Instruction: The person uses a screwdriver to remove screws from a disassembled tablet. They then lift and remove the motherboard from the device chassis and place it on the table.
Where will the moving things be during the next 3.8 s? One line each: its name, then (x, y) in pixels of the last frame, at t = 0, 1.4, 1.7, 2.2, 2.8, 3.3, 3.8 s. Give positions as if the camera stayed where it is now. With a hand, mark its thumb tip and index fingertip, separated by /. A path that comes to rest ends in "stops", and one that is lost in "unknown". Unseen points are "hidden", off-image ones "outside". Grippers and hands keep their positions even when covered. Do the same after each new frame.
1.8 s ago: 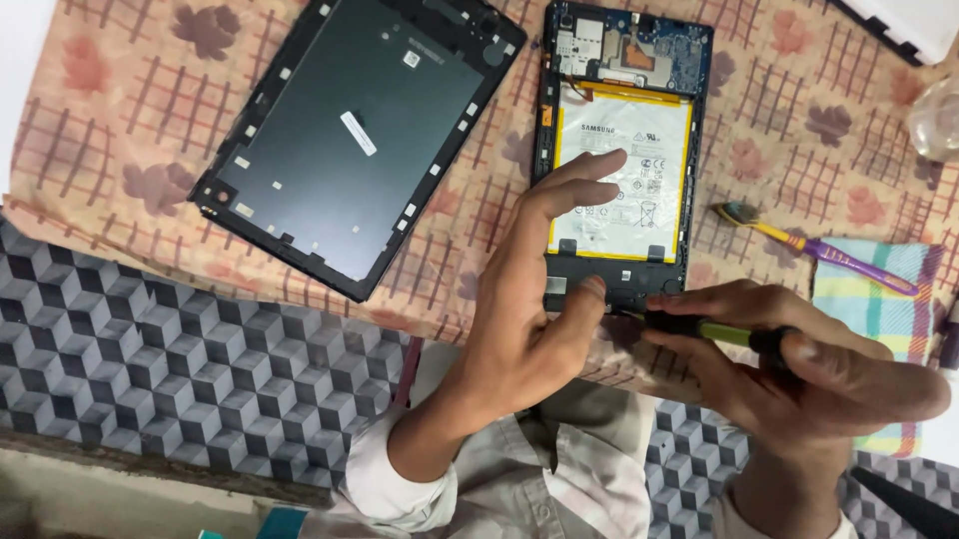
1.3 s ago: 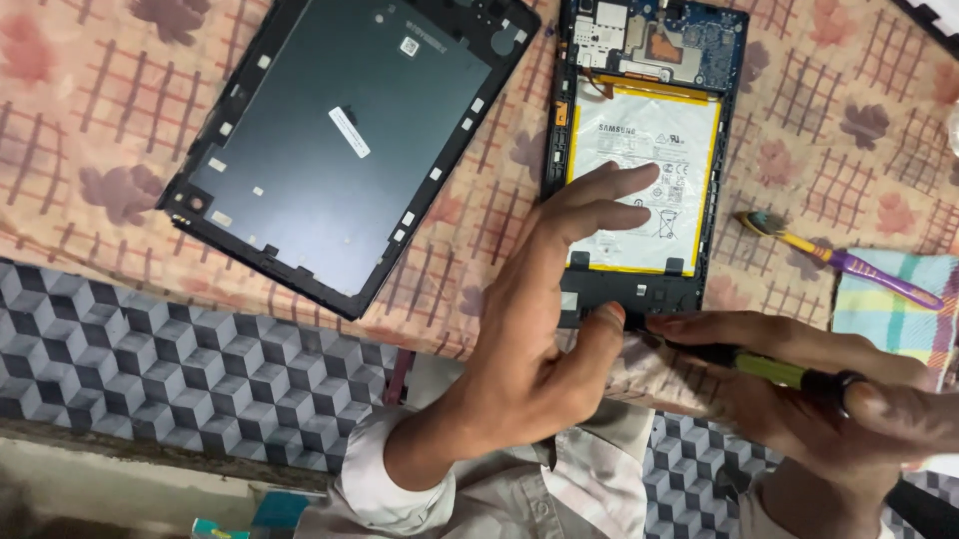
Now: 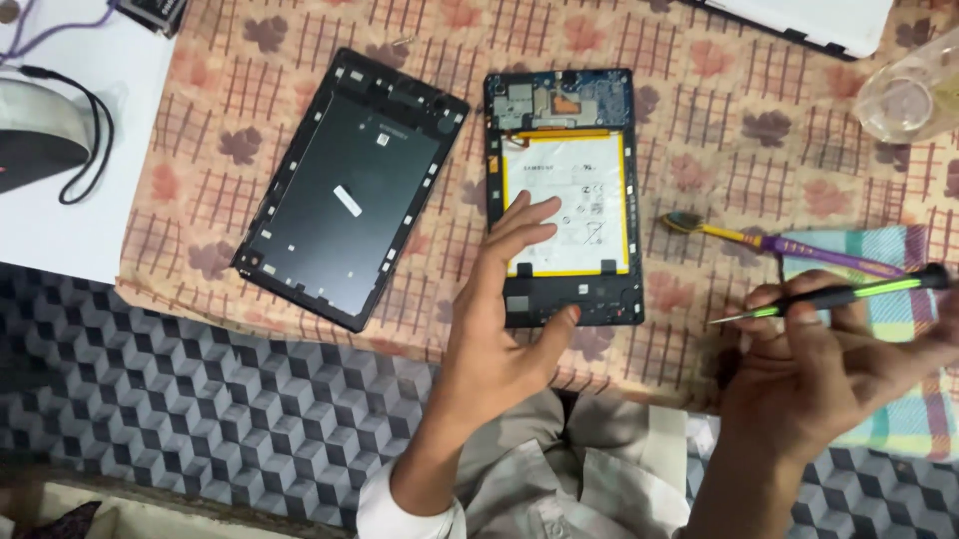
green and black screwdriver: (832, 296) (785, 311) (718, 338) (646, 381) (643, 382) (638, 386) (704, 323)
opened tablet with exposed battery: (563, 198) (561, 177) stops
left hand: (568, 309)/(550, 230) (537, 309)/(498, 221) (533, 319)/(517, 239) (532, 314)/(523, 239) (525, 307)/(516, 229) (531, 309)/(496, 205) (520, 316)/(445, 238)
right hand: (799, 317)/(933, 293) (723, 312)/(802, 284) (664, 349)/(714, 336) (620, 372)/(623, 350) (619, 373)/(616, 346) (609, 393)/(605, 374) (676, 313)/(665, 298)

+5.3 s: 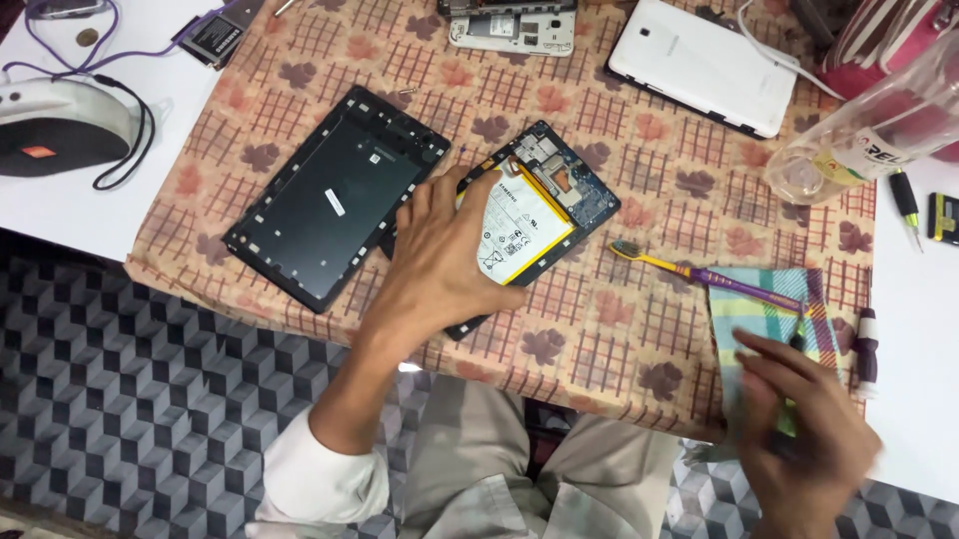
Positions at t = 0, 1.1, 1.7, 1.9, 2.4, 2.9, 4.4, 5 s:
green and black screwdriver: (790, 382) (753, 338) (718, 361) (740, 361) (801, 363) (799, 351) (723, 332) (716, 337)
opened tablet with exposed battery: (502, 229) (559, 271) (538, 274) (544, 272) (545, 279) (538, 295) stops
left hand: (515, 304)/(486, 169) (530, 299)/(434, 187) (554, 358)/(508, 232) (549, 349)/(510, 231) (538, 357)/(527, 233) (591, 366)/(562, 227) (590, 371)/(577, 240) (592, 368)/(580, 244)
right hand: (749, 369)/(753, 354) (702, 338)/(731, 299) (685, 347)/(699, 319) (756, 334)/(761, 308) (775, 334)/(824, 304) (754, 338)/(911, 349) (667, 351)/(759, 304) (680, 361)/(762, 306)

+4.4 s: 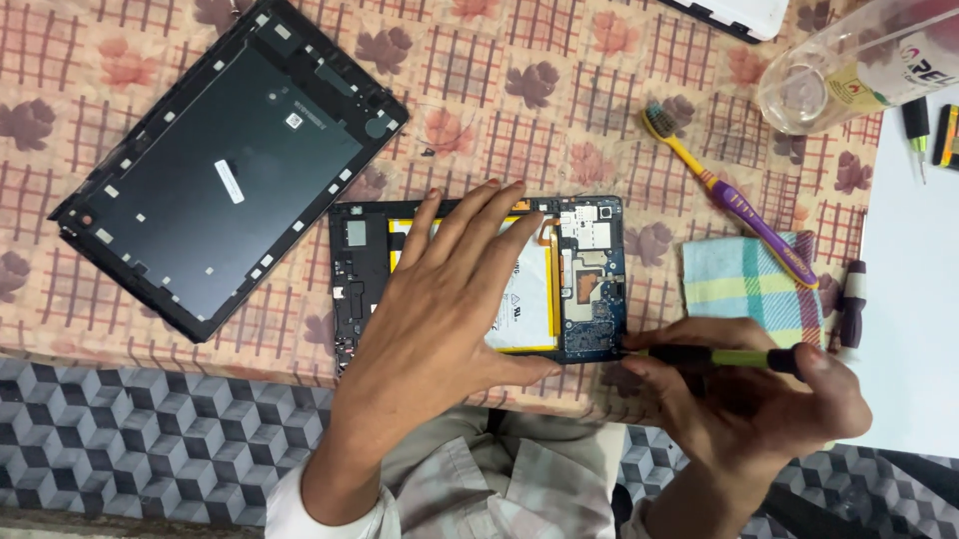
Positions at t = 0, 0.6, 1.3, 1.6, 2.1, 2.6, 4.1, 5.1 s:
left hand: (544, 380)/(525, 214) (547, 377)/(529, 220) (550, 382)/(526, 222) (553, 382)/(528, 223) (555, 394)/(524, 232) (553, 375)/(532, 211) (517, 304)/(516, 236) (519, 310)/(517, 243)
right hand: (639, 361)/(774, 337) (652, 368)/(781, 345) (639, 352)/(784, 326) (655, 350)/(769, 316) (644, 366)/(775, 318) (673, 357)/(807, 339) (658, 371)/(785, 340) (658, 382)/(797, 346)

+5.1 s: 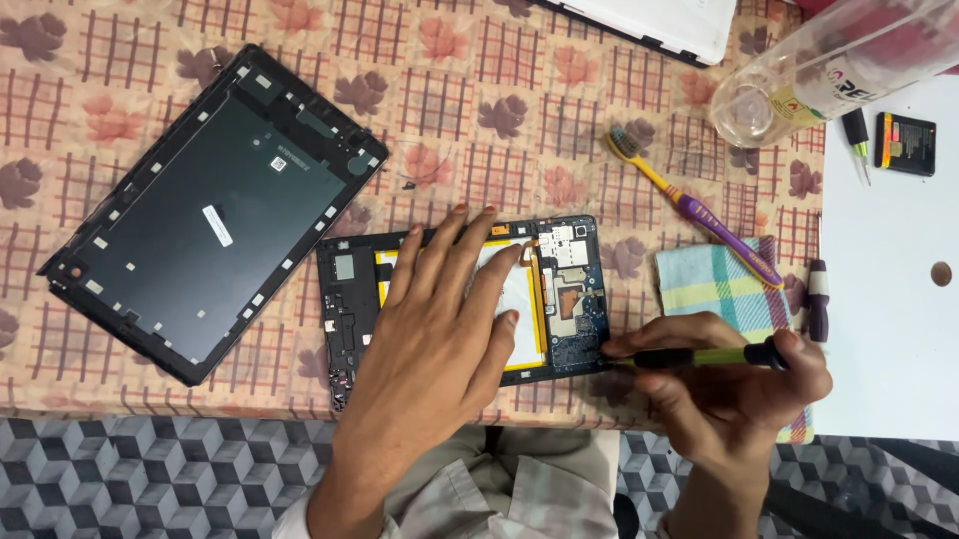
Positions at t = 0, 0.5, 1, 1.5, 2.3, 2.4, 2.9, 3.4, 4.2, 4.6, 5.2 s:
left hand: (510, 314)/(503, 251) (475, 372)/(446, 244) (481, 413)/(500, 338) (576, 398)/(588, 313) (581, 390)/(583, 319) (580, 391)/(584, 319) (581, 392)/(585, 319) (578, 390)/(586, 315) (578, 392)/(587, 319) (576, 392)/(585, 319) (584, 398)/(588, 354)
right hand: (647, 373)/(768, 328) (640, 363)/(756, 312) (627, 390)/(754, 334) (642, 381)/(762, 331) (648, 359)/(773, 321) (644, 355)/(768, 320) (653, 372)/(774, 332) (663, 374)/(783, 335) (652, 379)/(773, 342) (651, 381)/(774, 341) (657, 370)/(781, 319)

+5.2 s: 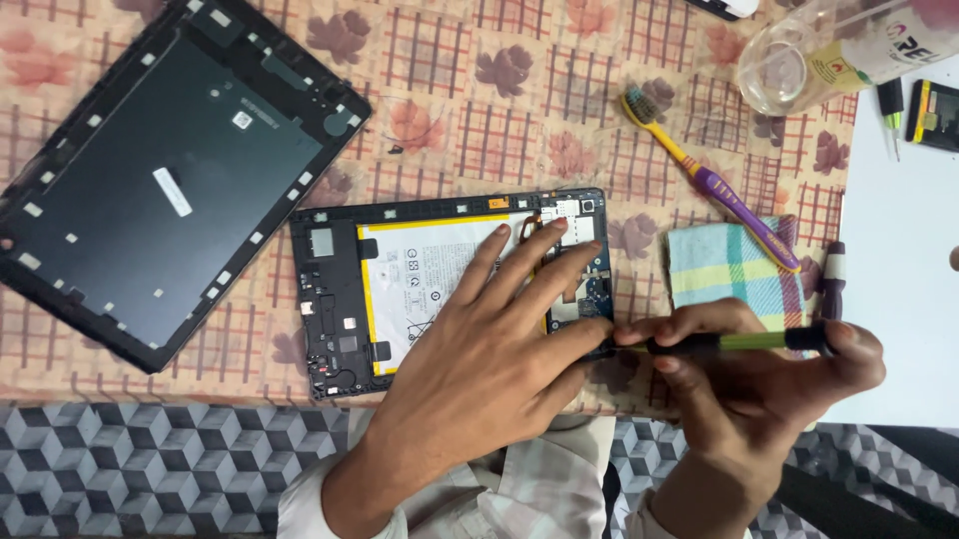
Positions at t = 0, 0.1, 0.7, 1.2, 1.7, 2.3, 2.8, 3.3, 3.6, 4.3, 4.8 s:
green and black screwdriver: (719, 343) (724, 345) (740, 339) (735, 338) (747, 324) (727, 317) (743, 323) (677, 325) (671, 318) (627, 340) (638, 325)
left hand: (582, 383)/(589, 337) (583, 392)/(585, 342) (598, 400)/(597, 341) (596, 387)/(587, 358) (498, 355)/(489, 335) (276, 274)/(241, 229) (541, 321)/(555, 285) (525, 329)/(558, 278) (524, 332)/(556, 276) stops
right hand: (663, 356)/(811, 309) (655, 360)/(808, 317) (675, 349)/(846, 313) (672, 348)/(828, 309) (679, 352)/(811, 325) (675, 328)/(675, 340) (682, 331)/(840, 318) (632, 319)/(768, 318) (627, 321)/(760, 300) (577, 350)/(684, 323) (579, 327)/(714, 291)

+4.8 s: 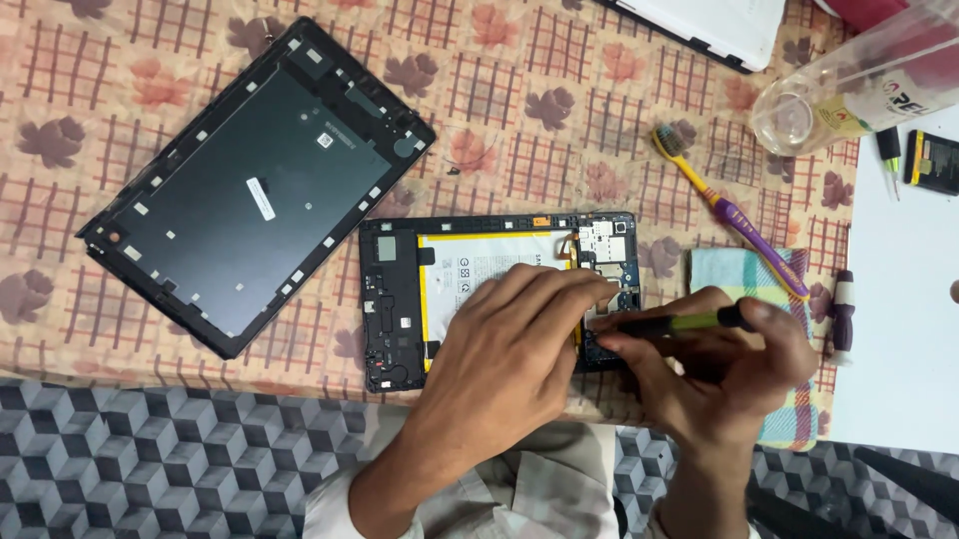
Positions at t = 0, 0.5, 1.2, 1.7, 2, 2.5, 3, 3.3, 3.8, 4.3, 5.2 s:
green and black screwdriver: (671, 323) (675, 327) (666, 333) (667, 315) (673, 314) (665, 331) (672, 326) (712, 330) (738, 323) (716, 324) (759, 313)
left hand: (564, 339)/(600, 284) (562, 342)/(600, 278) (566, 349)/(601, 280) (560, 334)/(594, 269) (563, 336)/(601, 275) (584, 368)/(606, 265) (584, 365)/(606, 265) (588, 365)/(603, 266) (583, 340)/(612, 296) (274, 206)/(234, 165) (582, 301)/(565, 221)
right hand: (613, 330)/(744, 288) (626, 335)/(736, 296) (628, 349)/(716, 306) (621, 341)/(750, 280) (629, 339)/(759, 288) (622, 351)/(717, 293) (640, 341)/(740, 297) (662, 348)/(794, 306) (687, 335)/(830, 302) (672, 333)/(797, 291) (705, 307)/(859, 306)

